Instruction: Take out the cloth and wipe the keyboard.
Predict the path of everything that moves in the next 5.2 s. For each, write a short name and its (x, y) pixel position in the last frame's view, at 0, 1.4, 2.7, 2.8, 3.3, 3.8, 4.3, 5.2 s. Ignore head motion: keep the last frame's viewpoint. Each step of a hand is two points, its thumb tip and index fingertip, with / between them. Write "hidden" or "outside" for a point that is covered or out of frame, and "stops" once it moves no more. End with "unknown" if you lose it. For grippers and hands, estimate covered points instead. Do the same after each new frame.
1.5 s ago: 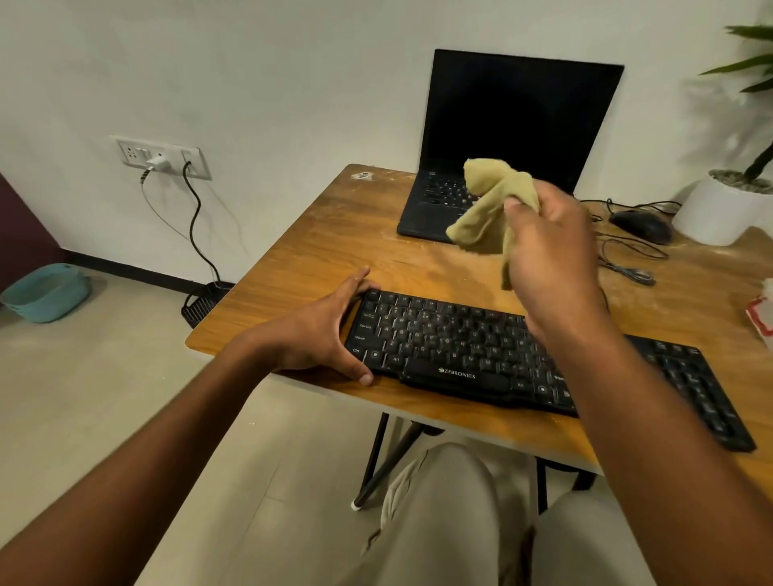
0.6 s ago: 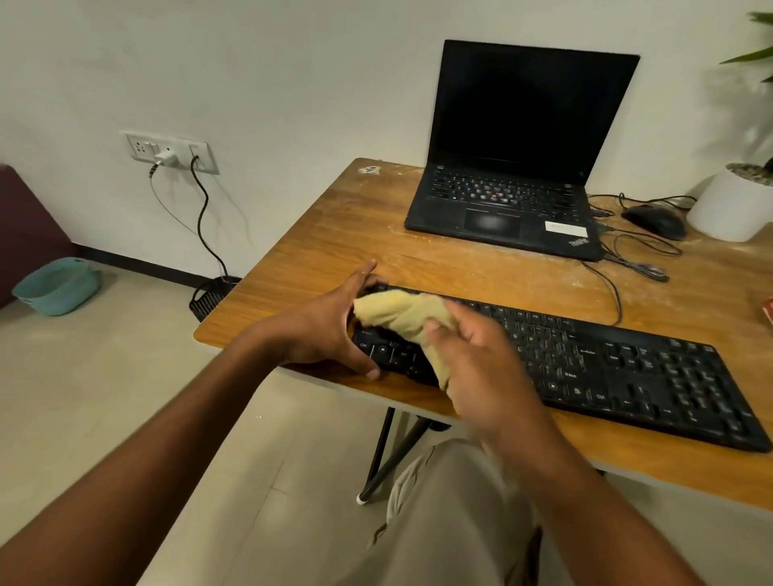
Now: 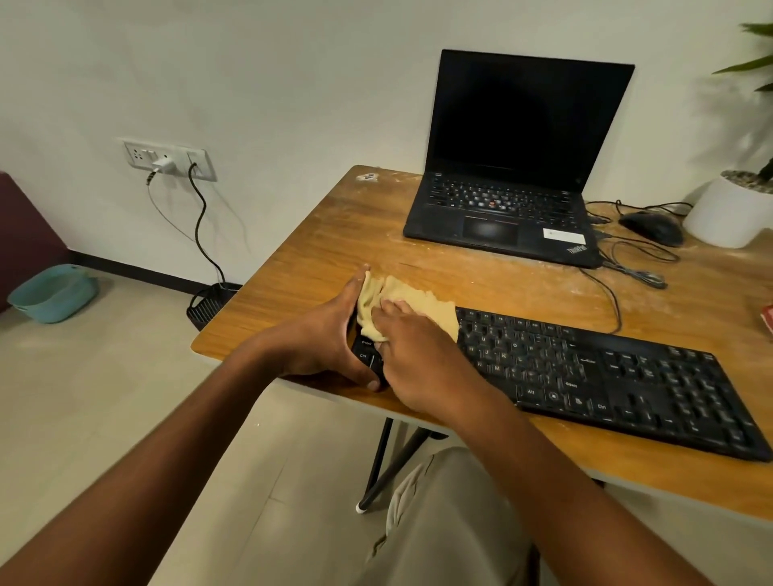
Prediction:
yellow cloth: (406, 307) (471, 360) (518, 333) (540, 285) (465, 341) (566, 297) (485, 337) (492, 321)
left hand: (377, 390)/(369, 265) (415, 397)/(429, 266) (412, 400)/(429, 270) (412, 400)/(431, 270) (415, 393)/(428, 269) (414, 403)/(432, 270) stops
right hand: (379, 347)/(370, 301) (450, 402)/(429, 342) (551, 315)/(522, 294) (572, 266)/(544, 245) (441, 382)/(424, 329) (612, 278)/(585, 256) (462, 377)/(451, 325) (464, 338)/(457, 298)

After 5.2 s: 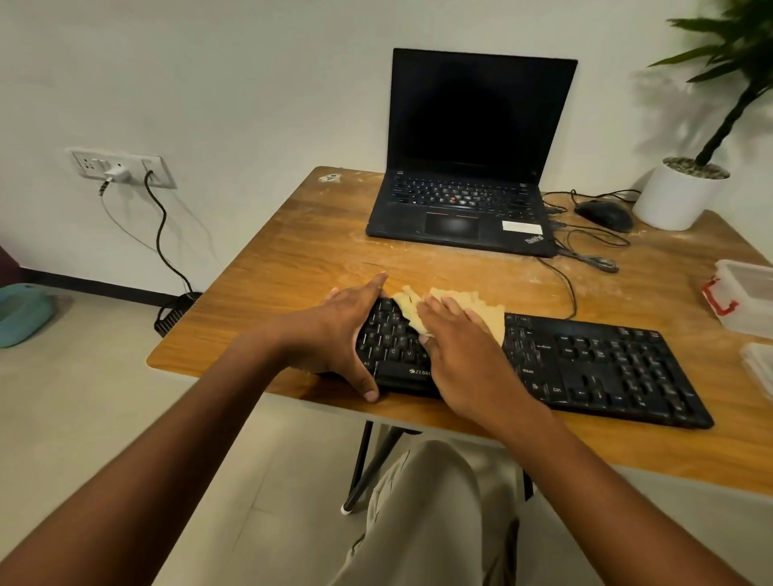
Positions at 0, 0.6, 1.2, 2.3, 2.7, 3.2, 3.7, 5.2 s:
yellow cloth: (452, 314) (506, 365) (507, 311) (521, 245) (494, 342) (596, 314) (527, 331) (365, 304)
left hand: (375, 398)/(388, 269) (387, 391)/(399, 269) (431, 400)/(433, 287) (429, 401)/(432, 291) (431, 400)/(433, 290) (431, 401)/(433, 290) (431, 402)/(433, 291) (339, 389)/(345, 274)
right hand: (425, 332)/(417, 294) (554, 359)/(525, 329) (484, 329)/(479, 292) (518, 276)/(511, 245) (483, 388)/(468, 332) (638, 283)/(602, 282) (526, 369)/(507, 317) (335, 349)/(331, 303)

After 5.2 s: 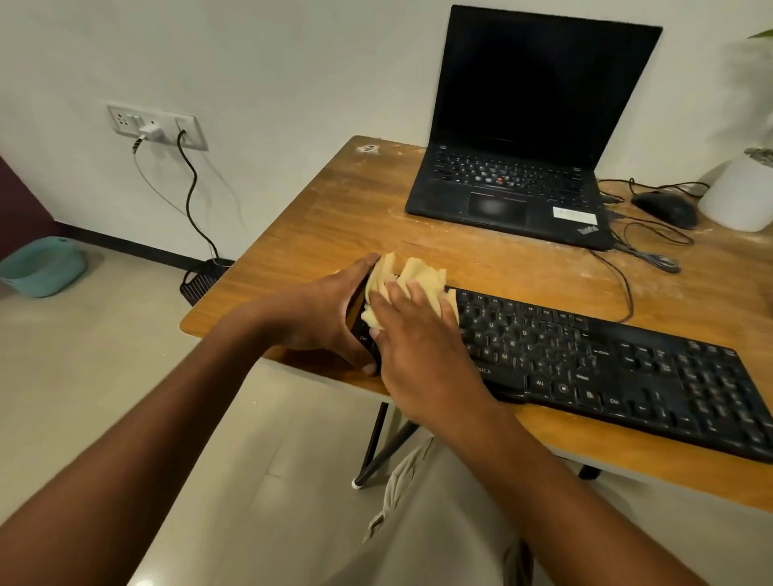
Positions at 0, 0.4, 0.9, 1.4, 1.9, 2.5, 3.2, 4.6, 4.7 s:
yellow cloth: (408, 286) (403, 281) (408, 273) (400, 275) (419, 283) (505, 309) (497, 297) (457, 294) (464, 312)
left hand: (374, 373)/(385, 251) (371, 371)/(384, 248) (372, 371)/(381, 247) (372, 371)/(381, 245) (369, 372)/(380, 248) (393, 372)/(408, 256) (408, 376)/(434, 263) stops
right hand: (373, 331)/(372, 282) (370, 317)/(371, 267) (385, 310)/(378, 267) (375, 322)/(373, 263) (409, 328)/(391, 274) (514, 326)/(496, 271) (507, 330)/(485, 285) (456, 349)/(431, 317) (489, 374)/(453, 334)

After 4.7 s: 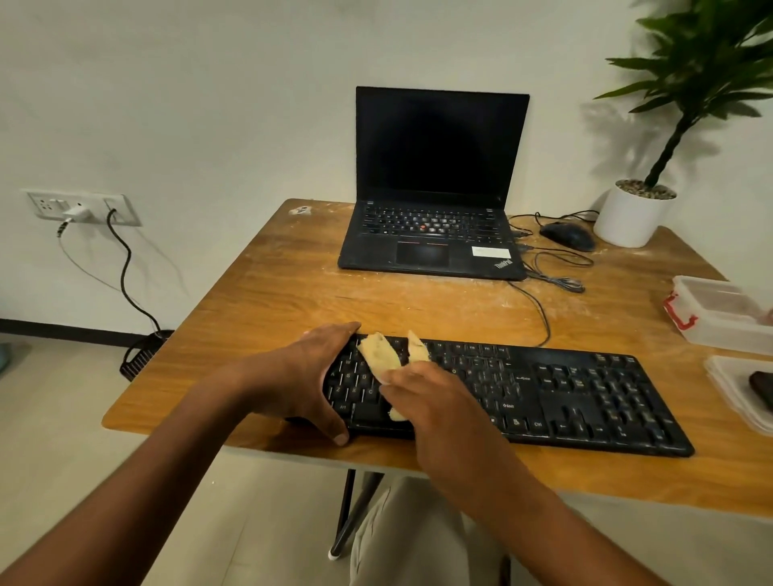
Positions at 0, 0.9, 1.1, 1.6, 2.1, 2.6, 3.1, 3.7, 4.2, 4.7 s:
yellow cloth: (393, 361) (408, 334) (406, 359) (415, 326) (399, 351) (397, 364) (401, 359) (415, 349) (437, 338) (458, 338)
right hand: (423, 418)/(385, 384) (415, 357)/(390, 325) (421, 400)/(382, 365) (434, 314)/(410, 296) (397, 389)/(381, 345) (419, 401)/(382, 356) (434, 394)/(393, 353) (464, 385)/(410, 350) (473, 369)/(425, 344) (493, 362)/(451, 340)

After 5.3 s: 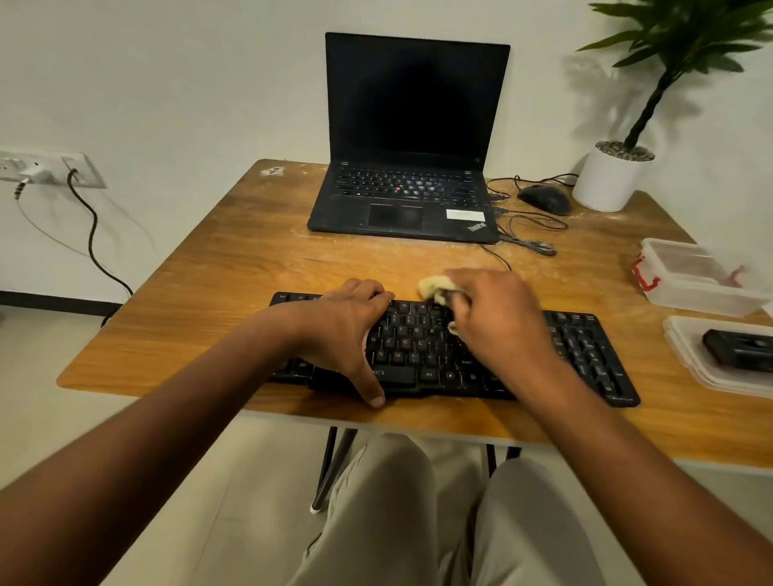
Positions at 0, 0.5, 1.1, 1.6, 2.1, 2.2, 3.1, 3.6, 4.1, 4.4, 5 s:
yellow cloth: (440, 292) (437, 285) (421, 291) (431, 306) (421, 314) (433, 325) (418, 331) (442, 327) (451, 323) (557, 323) (509, 302)
left hand: (383, 399)/(398, 288) (380, 398)/(397, 292) (380, 401)/(395, 290) (378, 400)/(395, 288) (379, 401)/(396, 289) (380, 400)/(398, 289) (380, 401)/(397, 291) (379, 400)/(396, 288) (377, 400)/(396, 289) (389, 403)/(405, 289) (439, 404)/(445, 300)
right hand: (458, 287)/(443, 271) (460, 314)/(432, 297) (435, 326)/(405, 314) (442, 356)/(407, 328) (438, 371)/(398, 334) (466, 380)/(417, 339) (435, 404)/(394, 363) (462, 404)/(424, 367) (476, 386)/(434, 353) (592, 310)/(572, 268) (532, 324)/(492, 311)

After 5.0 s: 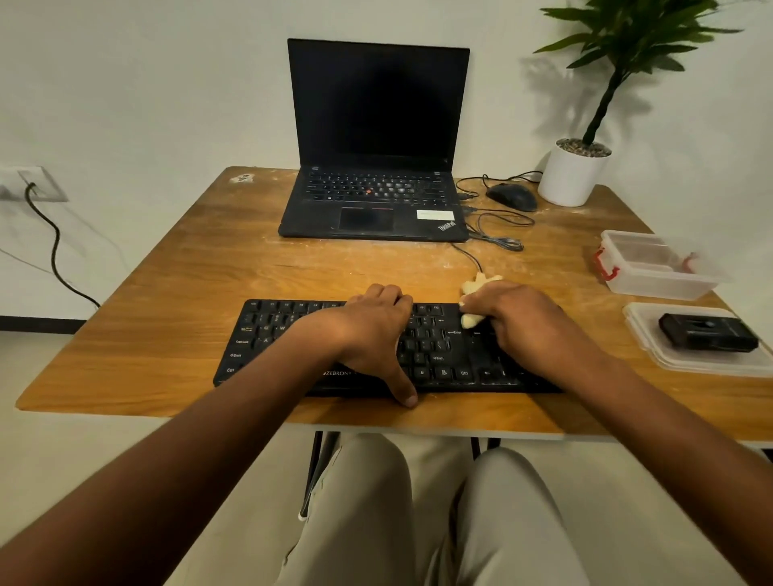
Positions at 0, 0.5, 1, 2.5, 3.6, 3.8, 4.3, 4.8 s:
yellow cloth: (477, 297) (448, 296) (495, 282) (471, 286) (490, 310) (489, 327) (485, 324) (525, 316)
right hand: (499, 317)/(461, 307) (472, 306)/(442, 296) (521, 280)/(491, 269) (493, 334)/(462, 315) (491, 357)/(465, 349) (505, 377)/(467, 368) (504, 372)/(465, 361) (552, 335)/(517, 312)

